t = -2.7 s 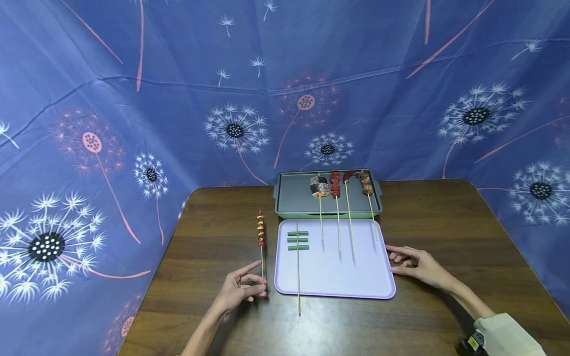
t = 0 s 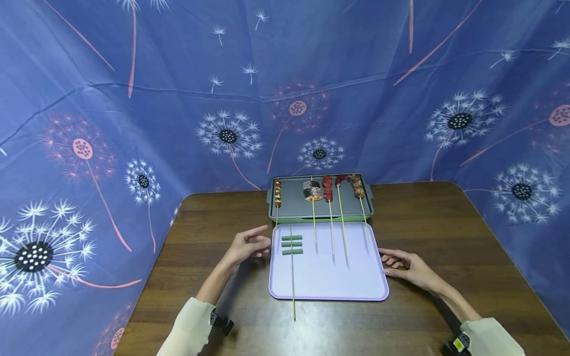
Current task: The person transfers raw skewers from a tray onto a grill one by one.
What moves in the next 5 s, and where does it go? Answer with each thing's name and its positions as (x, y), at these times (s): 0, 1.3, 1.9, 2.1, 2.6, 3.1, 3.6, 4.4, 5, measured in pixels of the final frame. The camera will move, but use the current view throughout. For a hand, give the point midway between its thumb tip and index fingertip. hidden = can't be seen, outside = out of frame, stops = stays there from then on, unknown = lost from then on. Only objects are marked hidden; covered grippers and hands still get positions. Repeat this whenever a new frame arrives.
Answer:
green vegetable skewer: (292, 252) (292, 252) (293, 252) (297, 249) (292, 245) (290, 231) (287, 207) (291, 193) (294, 194)
left hand: (272, 236) (299, 304) (302, 304) (302, 306) (297, 302) (296, 285) (294, 257) (295, 232) (299, 229)

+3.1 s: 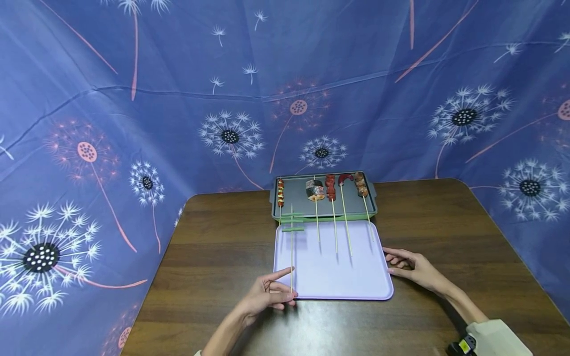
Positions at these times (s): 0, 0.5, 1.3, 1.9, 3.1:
green vegetable skewer: (292, 230) (289, 207) (294, 193) stops
left hand: (299, 285) (297, 256) (297, 231) (301, 229) (296, 240)

